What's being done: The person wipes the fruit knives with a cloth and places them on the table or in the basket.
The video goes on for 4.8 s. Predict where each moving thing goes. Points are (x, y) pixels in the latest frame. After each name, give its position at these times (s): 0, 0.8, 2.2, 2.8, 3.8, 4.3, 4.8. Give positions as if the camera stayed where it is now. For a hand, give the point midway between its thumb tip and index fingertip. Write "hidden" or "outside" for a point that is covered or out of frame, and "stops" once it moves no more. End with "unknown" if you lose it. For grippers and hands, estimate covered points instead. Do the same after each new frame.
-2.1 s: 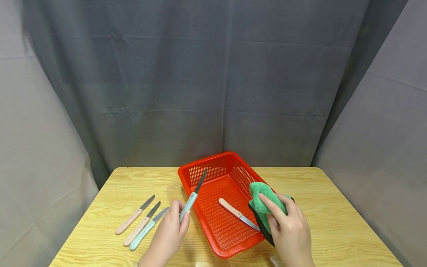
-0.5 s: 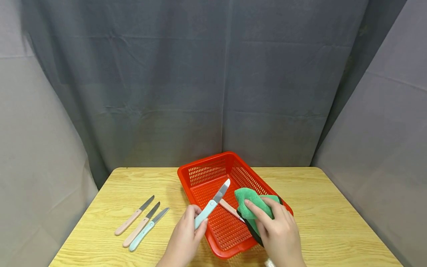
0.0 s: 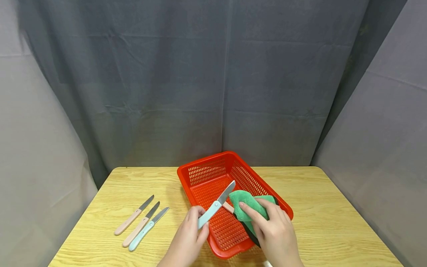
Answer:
green cloth: (251, 211) (248, 211) (245, 211) (248, 211) (264, 205) (252, 208) (245, 212)
right hand: (250, 209) (247, 210) (244, 214) (246, 211) (263, 200) (251, 207) (244, 214)

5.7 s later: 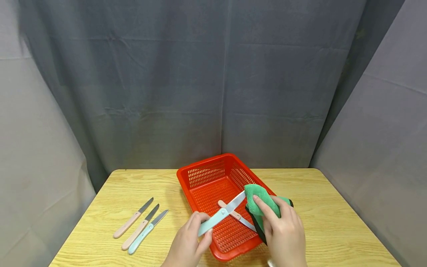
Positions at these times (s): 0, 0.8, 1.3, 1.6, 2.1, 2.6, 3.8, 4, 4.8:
green cloth: (264, 208) (244, 215) (254, 212) (261, 209) (258, 210) (254, 211) (245, 216) (247, 215) (253, 212)
right hand: (264, 204) (244, 217) (252, 207) (261, 205) (259, 207) (254, 209) (244, 217) (244, 213) (252, 210)

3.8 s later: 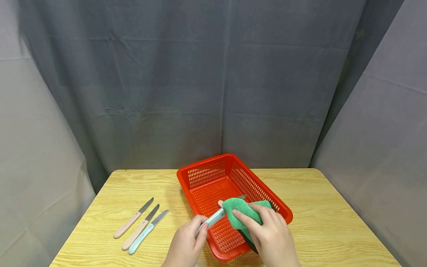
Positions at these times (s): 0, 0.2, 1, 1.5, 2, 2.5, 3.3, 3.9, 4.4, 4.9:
green cloth: (246, 216) (248, 215) (253, 212) (246, 215) (253, 213) (258, 211) (247, 214) (250, 214) (255, 211) (258, 211)
right hand: (244, 217) (245, 213) (252, 210) (245, 215) (252, 208) (259, 208) (247, 215) (247, 211) (255, 209) (258, 209)

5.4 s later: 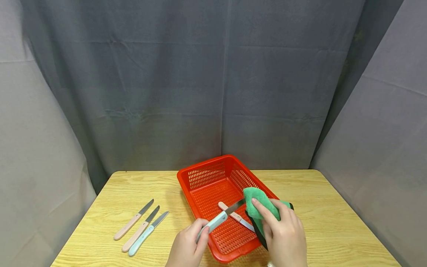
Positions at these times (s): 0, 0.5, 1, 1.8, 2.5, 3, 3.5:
light blue-handled fruit knife: (223, 216) (221, 214) (222, 215) (219, 206) (229, 213) (233, 223) (226, 212)
green cloth: (264, 210) (245, 218) (253, 214) (270, 208) stops
left hand: (215, 225) (215, 224) (215, 225) (213, 212) (224, 209) (230, 215) (229, 200)
right hand: (263, 208) (245, 219) (251, 210) (271, 206) stops

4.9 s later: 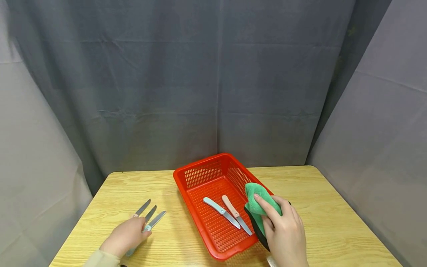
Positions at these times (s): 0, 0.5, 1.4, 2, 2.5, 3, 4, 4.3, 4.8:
light blue-handled fruit knife: (146, 230) (145, 231) (147, 230) (148, 231) (146, 225) (152, 209) (188, 216) (197, 217) (204, 217)
green cloth: (262, 206) (263, 206) (263, 207) (262, 207) (263, 206) (263, 206) (258, 208) (257, 208) (253, 211)
left hand: (157, 230) (154, 234) (153, 233) (153, 233) (152, 229) (157, 217) (195, 226) (203, 227) (208, 226)
right hand: (265, 203) (265, 203) (265, 203) (265, 203) (265, 203) (265, 203) (261, 205) (260, 205) (256, 210)

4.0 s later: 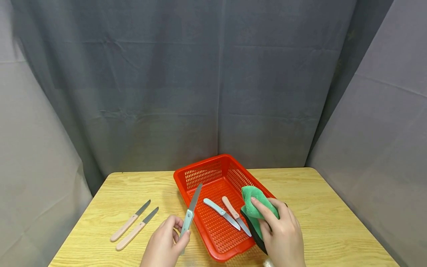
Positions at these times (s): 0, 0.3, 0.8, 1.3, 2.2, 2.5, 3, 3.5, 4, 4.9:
light blue-handled fruit knife: (189, 217) (197, 218) (205, 218) (213, 217) (217, 219) (215, 220) (217, 220) (217, 219) (214, 217) (218, 218)
green cloth: (259, 209) (257, 210) (253, 213) (249, 214) (243, 216) (239, 220) (247, 215) (258, 211) (249, 214) (245, 216)
left hand: (196, 227) (204, 228) (209, 227) (212, 225) stops
right hand: (261, 207) (261, 207) (257, 211) (250, 213) (242, 218) (239, 223) (246, 216) (259, 209) (248, 213) (245, 217)

